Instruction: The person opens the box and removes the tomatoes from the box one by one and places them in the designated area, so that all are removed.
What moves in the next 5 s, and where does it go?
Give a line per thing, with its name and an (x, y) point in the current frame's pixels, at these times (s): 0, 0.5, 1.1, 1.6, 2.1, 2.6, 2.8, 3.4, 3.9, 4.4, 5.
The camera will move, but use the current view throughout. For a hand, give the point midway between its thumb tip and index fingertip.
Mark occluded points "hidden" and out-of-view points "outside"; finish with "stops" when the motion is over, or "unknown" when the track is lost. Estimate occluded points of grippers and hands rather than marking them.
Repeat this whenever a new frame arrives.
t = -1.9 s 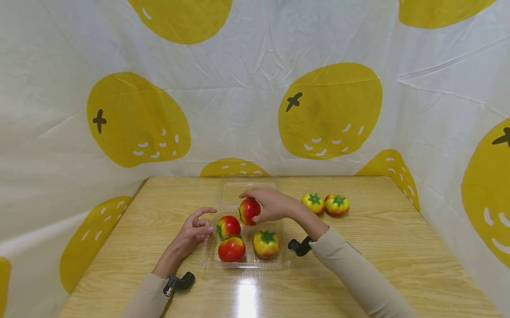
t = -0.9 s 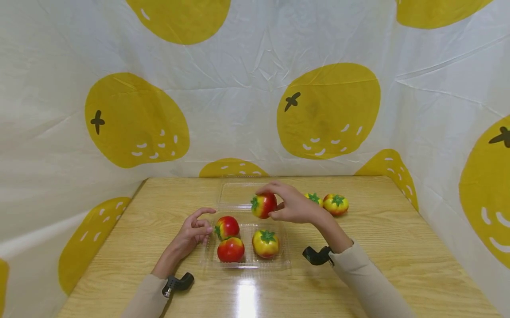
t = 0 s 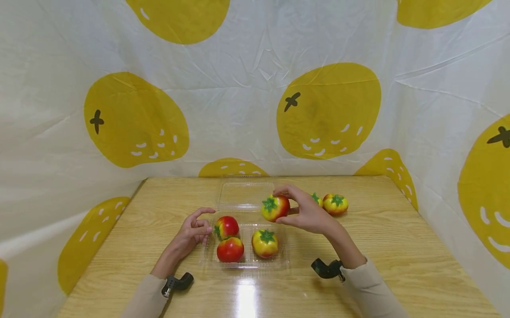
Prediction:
red and yellow tomato: (275, 208) (282, 208) (288, 208) (295, 204) (304, 200) (308, 198) (311, 198) (317, 196) (323, 193) (329, 192) (337, 190)
right hand: (280, 209) (287, 210) (294, 209) (302, 205) (310, 201) (316, 199) (318, 198) (325, 196) (331, 193) (337, 191) (346, 189)

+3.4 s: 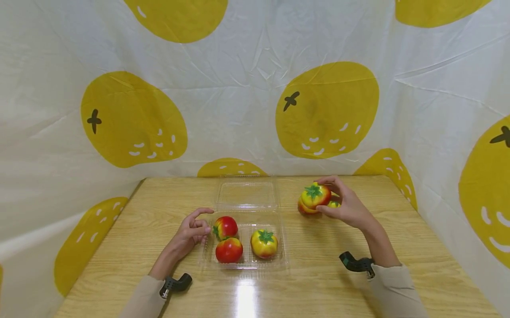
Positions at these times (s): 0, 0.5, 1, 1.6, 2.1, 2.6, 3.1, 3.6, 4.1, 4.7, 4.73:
red and yellow tomato: (316, 196) (322, 193) (329, 191) (336, 189) (342, 189) (347, 189) (352, 189) (358, 191) (361, 193) stops
right hand: (324, 196) (330, 193) (337, 191) (345, 189) (351, 189) (356, 189) (361, 189) (365, 189) (369, 190) (370, 194) (370, 194)

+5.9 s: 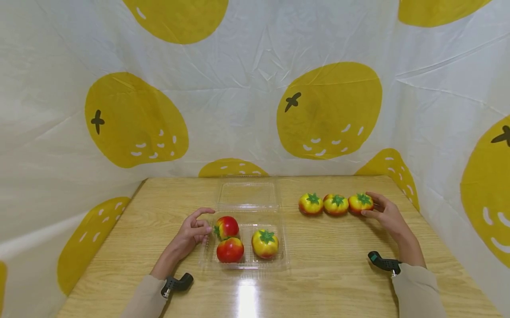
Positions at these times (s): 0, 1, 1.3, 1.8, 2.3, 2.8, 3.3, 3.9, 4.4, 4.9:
right hand: (370, 202) (369, 203) (370, 203) (369, 203) (372, 199) (366, 188) (347, 187) (322, 192) (300, 201) (284, 213)

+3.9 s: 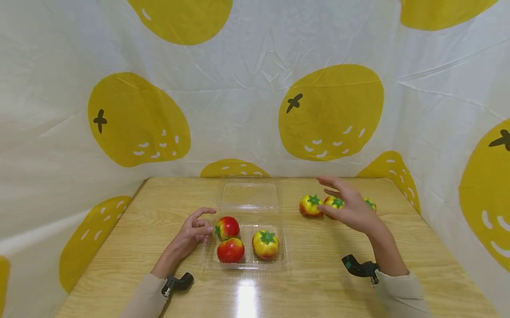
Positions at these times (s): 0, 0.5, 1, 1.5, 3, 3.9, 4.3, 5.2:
right hand: (323, 194) (301, 203) (284, 214) (272, 227) (265, 243) (267, 246) (267, 245) (266, 240)

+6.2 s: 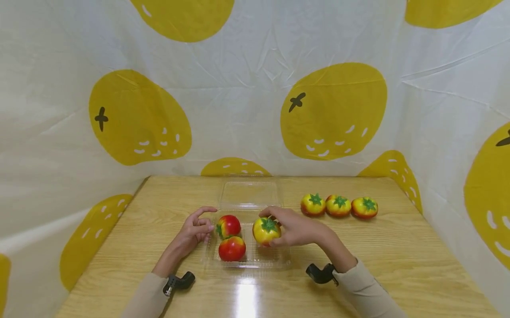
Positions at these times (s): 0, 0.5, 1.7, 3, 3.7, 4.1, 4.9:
red and yellow tomato: (267, 231) (270, 228) (294, 219) (312, 218) (319, 220) (320, 222) (320, 226)
right hand: (271, 231) (274, 227) (297, 218) (315, 219) (323, 220) stops

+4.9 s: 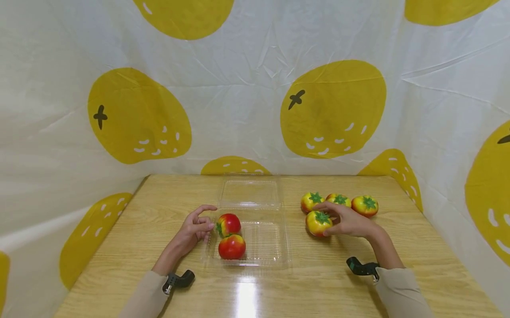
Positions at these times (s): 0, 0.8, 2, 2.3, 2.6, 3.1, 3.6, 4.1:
right hand: (323, 222) (324, 222) (326, 223) (327, 221) (331, 220) (335, 213) (332, 206) (328, 205)

